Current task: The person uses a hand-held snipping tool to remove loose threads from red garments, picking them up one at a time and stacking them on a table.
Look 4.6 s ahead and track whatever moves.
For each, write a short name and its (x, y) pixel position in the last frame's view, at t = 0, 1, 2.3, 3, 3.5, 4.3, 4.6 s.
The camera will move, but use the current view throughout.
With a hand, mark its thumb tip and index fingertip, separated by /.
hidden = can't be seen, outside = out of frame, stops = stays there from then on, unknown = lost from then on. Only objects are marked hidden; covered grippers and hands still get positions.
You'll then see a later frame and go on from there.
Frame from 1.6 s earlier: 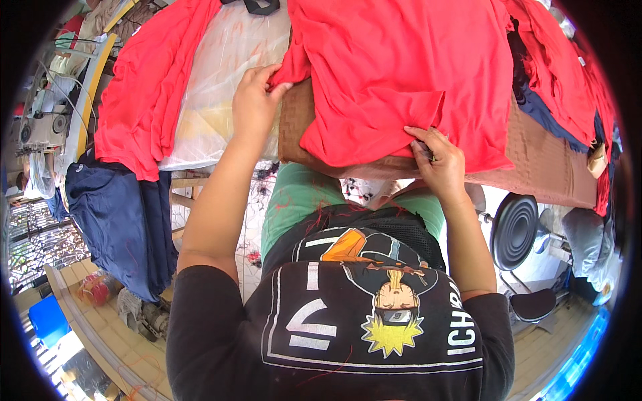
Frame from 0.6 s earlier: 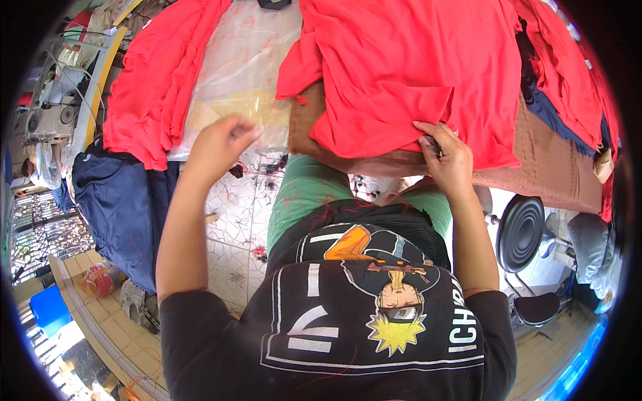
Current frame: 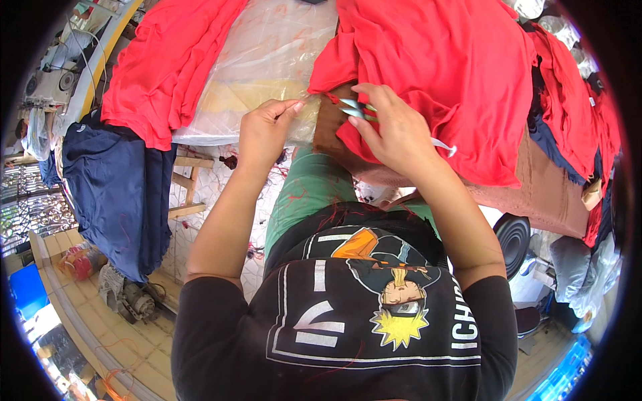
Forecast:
thread snips with yellow-green handle: (361, 110) (342, 98) hidden (598, 132) (517, 59) (491, 168) (473, 159)
red T-shirt with logo label: (431, 80) (431, 80) (431, 80) (318, 33) (366, 18) (388, 84) (388, 84)
left hand: (299, 107)/(298, 103) (298, 108)/(295, 104) (297, 152)/(299, 124) (108, 47)/(124, 38) (360, 130)/(360, 100) (319, 87)/(322, 79) (421, 149)/(434, 142)
right hand: (357, 119)/(359, 97) (346, 108)/(341, 92) (474, 376)/(444, 385) (585, 123)/(579, 120) (501, 46)/(509, 43) (470, 172)/(470, 169) (459, 161)/(459, 147)

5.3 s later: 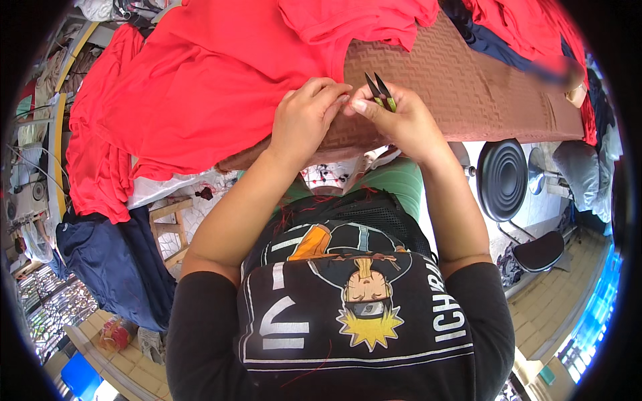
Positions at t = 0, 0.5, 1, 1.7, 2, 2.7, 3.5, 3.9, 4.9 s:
thread snips with yellow-green handle: (383, 94) (379, 90) (364, 93) (376, 98) (369, 108) (378, 104) (361, 109) (341, 115) (335, 131)
red T-shirt with logo label: (229, 90) (219, 94) (218, 94) (216, 96) (218, 97) (221, 90) (222, 95) (215, 97) (218, 103)
left hand: (344, 101)/(344, 89) (321, 83)/(318, 89) (338, 103)/(329, 94) (335, 101)/(330, 98) (336, 101)/(332, 99) (298, 144)/(305, 134) (325, 119)/(317, 113) (319, 109)/(316, 108) (305, 150)/(302, 141)
right hand: (354, 102)/(352, 105) (352, 99)/(349, 95) (344, 96)/(348, 94) (360, 104)/(362, 90) (362, 115)/(362, 108) (371, 110)/(371, 97) (352, 116)/(344, 94) (347, 124)/(352, 111) (340, 139)/(341, 127)

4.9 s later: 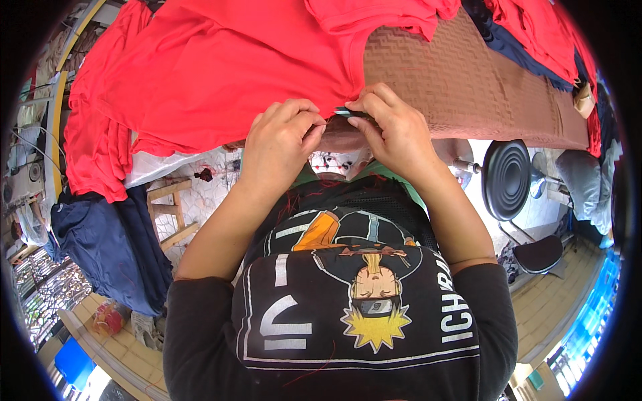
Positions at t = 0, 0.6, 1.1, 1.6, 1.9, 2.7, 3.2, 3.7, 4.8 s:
thread snips with yellow-green handle: (351, 113) (341, 113) (348, 87) (349, 84) (424, 68) (369, 69) (379, 91) (393, 81) (446, 78)
red T-shirt with logo label: (231, 75) (231, 75) (218, 62) (224, 62) (224, 62) (214, 66) (217, 69) (214, 71) (225, 77)
left hand: (318, 130)/(315, 121) (319, 130)/(319, 124) (294, 64)/(311, 66) (310, 120)/(321, 122) (287, 154)/(284, 140) (329, 69)/(325, 53) (338, 70)/(337, 69) (344, 76)/(342, 75) (294, 140)/(285, 132)
right hand: (356, 121)/(358, 109) (350, 120)/(353, 111) (345, 91)/(349, 80) (352, 90)/(354, 78) (406, 70)/(416, 53) (341, 70)/(341, 63) (355, 94)/(357, 82) (380, 89)/(383, 70) (431, 85)/(433, 69)

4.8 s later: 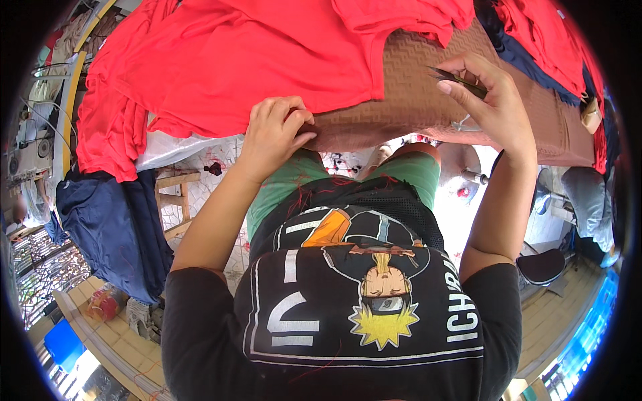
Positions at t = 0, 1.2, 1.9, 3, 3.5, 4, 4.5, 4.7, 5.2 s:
thread snips with yellow-green handle: (459, 81) (411, 76) (402, 65) (400, 61) (488, 7) (579, 66) (526, 97) (457, 84) (437, 70)
red T-shirt with logo label: (251, 65) (253, 33) (251, 36) (234, 40) outside outside (316, 46) (316, 46) (294, 52)
left hand: (311, 133)/(304, 123) (363, 76)/(371, 70) (357, 63)/(368, 57) (321, 8)/outside outside outside (290, 110)/(285, 104) (358, 90)/(357, 79) (371, 63)/(372, 67)
right hand: (446, 87)/(448, 72) (392, 76)/(393, 93) (381, 74)/(376, 79) (366, 59)/(371, 53) outside (562, 39)/(560, 35) (502, 92)/(499, 81) (435, 75)/(434, 67) (407, 73)/(406, 80)

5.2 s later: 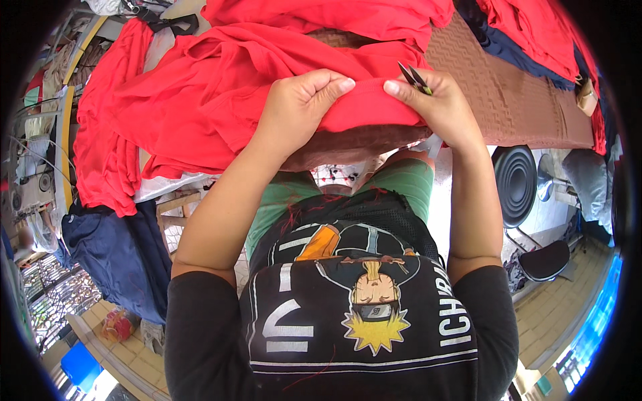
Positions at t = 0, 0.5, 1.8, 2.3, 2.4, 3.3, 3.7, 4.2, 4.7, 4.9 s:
thread snips with yellow-green handle: (415, 80) (401, 86) (525, 86) (445, 81) (434, 76) (340, 84) (344, 84) (316, 78) (340, 81) (358, 93)
red T-shirt with logo label: (256, 90) (241, 91) (268, 101) (271, 84) (257, 86) (257, 71) (245, 75) (234, 76) stops
left hand: (343, 83)/(346, 85) (328, 76)/(328, 76) (224, 76)/(225, 68) (238, 106)/(244, 82) (235, 321)/(302, 228) (302, 98)/(305, 77) (293, 80)/(293, 75) (298, 76)/(299, 71) (320, 98)/(318, 93) (320, 97)/(317, 100)
right hand: (382, 89)/(383, 95) (372, 89)/(385, 73) (491, 48)/(491, 40) (425, 64)/(422, 49) (416, 64)/(413, 49) (332, 87)/(327, 76) (330, 87)/(328, 76) (310, 84)/(315, 76) (321, 90)/(326, 82) (334, 97)/(334, 89)

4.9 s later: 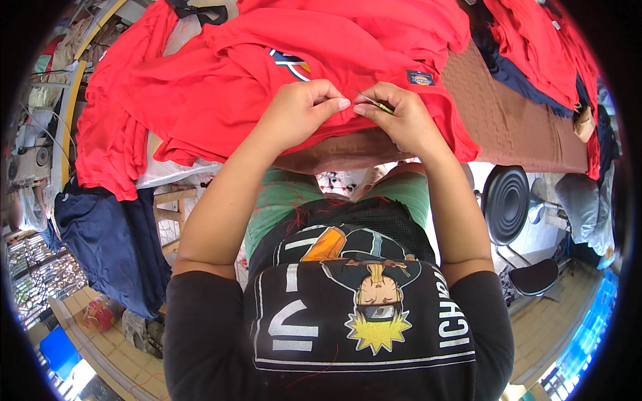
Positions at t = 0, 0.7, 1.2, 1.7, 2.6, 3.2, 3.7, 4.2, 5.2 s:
thread snips with yellow-green handle: (378, 104) (383, 102) (391, 117) (384, 124) (418, 110) (413, 104) (412, 109) (415, 131) (412, 137)
red T-shirt with logo label: (271, 76) (281, 78) (283, 77) (285, 77) (307, 76) (297, 74) (297, 74) (290, 73) (287, 77)
left hand: (342, 104)/(338, 106) (353, 117)/(359, 107) (348, 105)/(349, 106) (355, 108)/(356, 109) (291, 105)/(301, 105) (371, 133)/(382, 97) (366, 117)/(370, 105) (371, 126)/(368, 127) (373, 143)/(361, 148)
right hand: (356, 106)/(356, 98) (366, 110)/(364, 108) (382, 127)/(384, 109) (380, 133)/(385, 116) (385, 110)/(390, 100) (387, 107)/(387, 100) (381, 114)/(384, 109) (398, 149)/(397, 128) (408, 151)/(403, 135)

